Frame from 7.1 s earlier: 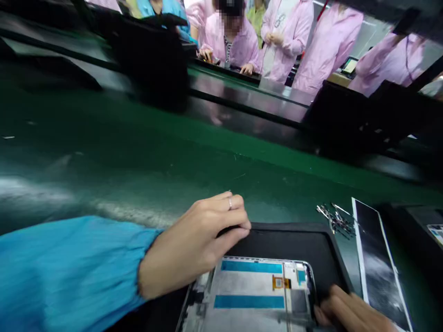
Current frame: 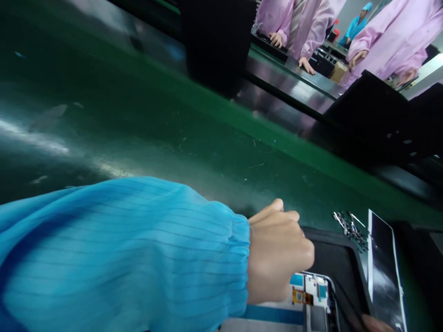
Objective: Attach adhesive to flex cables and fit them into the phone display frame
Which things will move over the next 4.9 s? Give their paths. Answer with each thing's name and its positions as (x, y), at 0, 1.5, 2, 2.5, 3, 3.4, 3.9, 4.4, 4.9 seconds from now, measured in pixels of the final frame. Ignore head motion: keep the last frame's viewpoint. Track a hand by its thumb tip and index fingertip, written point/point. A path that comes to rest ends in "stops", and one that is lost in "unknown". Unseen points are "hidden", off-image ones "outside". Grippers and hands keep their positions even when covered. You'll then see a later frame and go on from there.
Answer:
black tray with phone display frame: (298, 300) (224, 182) hidden hidden hidden hidden hidden hidden hidden
black tweezers: hidden hidden hidden (399, 312) (351, 261) (442, 310) outside outside outside
small thin flex cable: hidden hidden hidden hidden hidden (410, 277) (432, 321) outside outside
left hand: (289, 262)/(282, 274) (149, 122)/(158, 128) unknown

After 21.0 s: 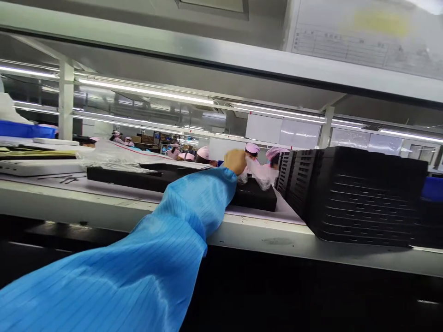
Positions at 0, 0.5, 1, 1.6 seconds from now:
clear plastic zip bag of parts: (256, 174) (185, 150) hidden hidden
left hand: (250, 158)/(246, 155) (168, 83)/(166, 93) unknown

